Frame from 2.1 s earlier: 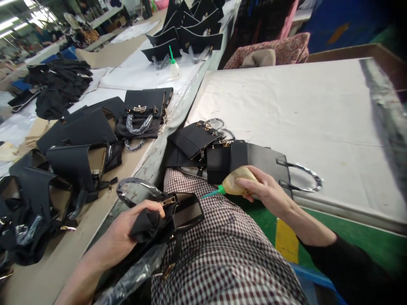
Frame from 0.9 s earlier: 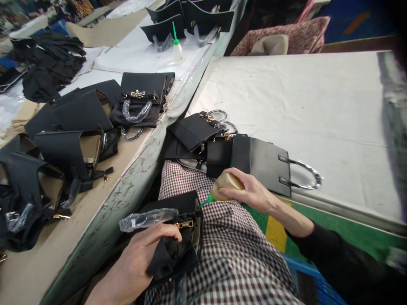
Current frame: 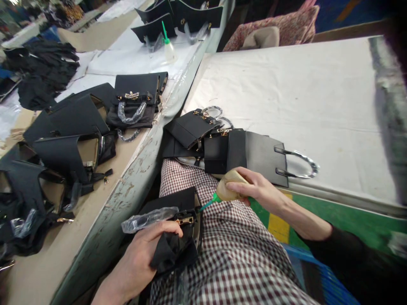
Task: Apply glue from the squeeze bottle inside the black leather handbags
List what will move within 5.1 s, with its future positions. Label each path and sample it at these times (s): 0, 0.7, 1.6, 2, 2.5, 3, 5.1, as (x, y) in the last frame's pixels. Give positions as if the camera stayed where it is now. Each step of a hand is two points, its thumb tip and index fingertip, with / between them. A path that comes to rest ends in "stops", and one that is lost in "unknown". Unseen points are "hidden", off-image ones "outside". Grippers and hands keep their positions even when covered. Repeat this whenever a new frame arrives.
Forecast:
glue squeeze bottle with green nozzle: (231, 186) (238, 208) (238, 199) (241, 201) (242, 183) (227, 179) (232, 168)
black leather handbag: (170, 230) (173, 232) (174, 229) (173, 225) (170, 223) (173, 224) (155, 182)
left hand: (169, 246)/(179, 243) (170, 243)/(182, 240) (170, 240)/(183, 237) (168, 234)/(178, 228) (170, 236)/(179, 229) (169, 235)/(179, 229) (121, 180)/(116, 172)
right hand: (225, 184)/(228, 184) (234, 203)/(230, 206) (233, 196)/(234, 195) (241, 196)/(235, 194) (243, 178)/(240, 179) (222, 182)/(223, 171) (234, 163)/(230, 158)

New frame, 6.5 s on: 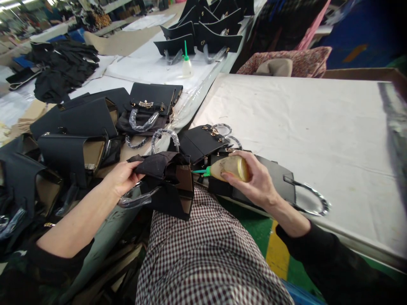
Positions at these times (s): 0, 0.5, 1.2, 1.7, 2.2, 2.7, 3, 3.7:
glue squeeze bottle with green nozzle: (229, 169) (228, 164) (224, 183) (223, 194) (220, 207) (226, 208) (223, 206) (223, 211)
black leather handbag: (167, 184) (166, 184) (165, 183) (165, 185) (164, 189) (145, 214) (136, 238) (143, 246)
left hand: (143, 163)/(144, 155) (144, 164)/(144, 155) (144, 164)/(143, 156) (144, 166)/(142, 159) (139, 171)/(136, 165) (112, 212)/(110, 205) (110, 240)/(104, 234) (116, 261)/(113, 250)
right hand: (223, 173)/(230, 158) (222, 168)/(231, 153) (218, 186)/(223, 175) (219, 194)/(223, 187) (217, 207)/(220, 200) (224, 208)/(228, 199) (223, 208)/(228, 196) (219, 213)/(225, 202)

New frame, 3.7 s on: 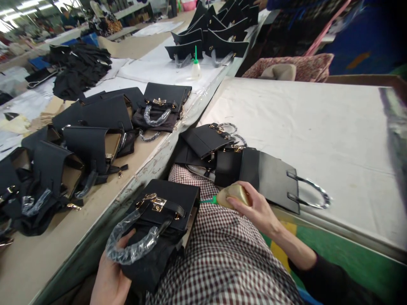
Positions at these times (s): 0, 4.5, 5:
left hand: (136, 235)/(132, 227) (235, 144)/(232, 136) (223, 145)/(221, 137)

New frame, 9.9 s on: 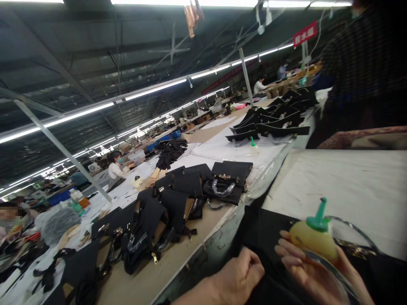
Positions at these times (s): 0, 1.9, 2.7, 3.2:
glue squeeze bottle with green nozzle: (313, 241) outside outside (362, 302)
black leather handbag: (280, 284) outside outside outside
left hand: (263, 270)/(262, 266) outside/(281, 292) outside outside
right hand: (318, 248)/(286, 232) outside outside (357, 270)/(325, 294)

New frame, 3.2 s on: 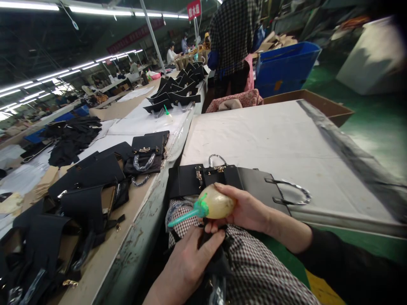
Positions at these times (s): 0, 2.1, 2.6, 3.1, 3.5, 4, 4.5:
glue squeeze bottle with green nozzle: (215, 203) hidden (231, 200) (215, 211) (210, 226) (226, 217) (225, 222)
black leather handbag: (207, 258) (170, 243) (173, 270) (182, 268) (182, 273) hidden hidden
left hand: (208, 251)/(221, 231) (173, 249)/(165, 240) (143, 220)/(145, 227) (154, 219)/(161, 226) (159, 232)/(158, 230) unknown

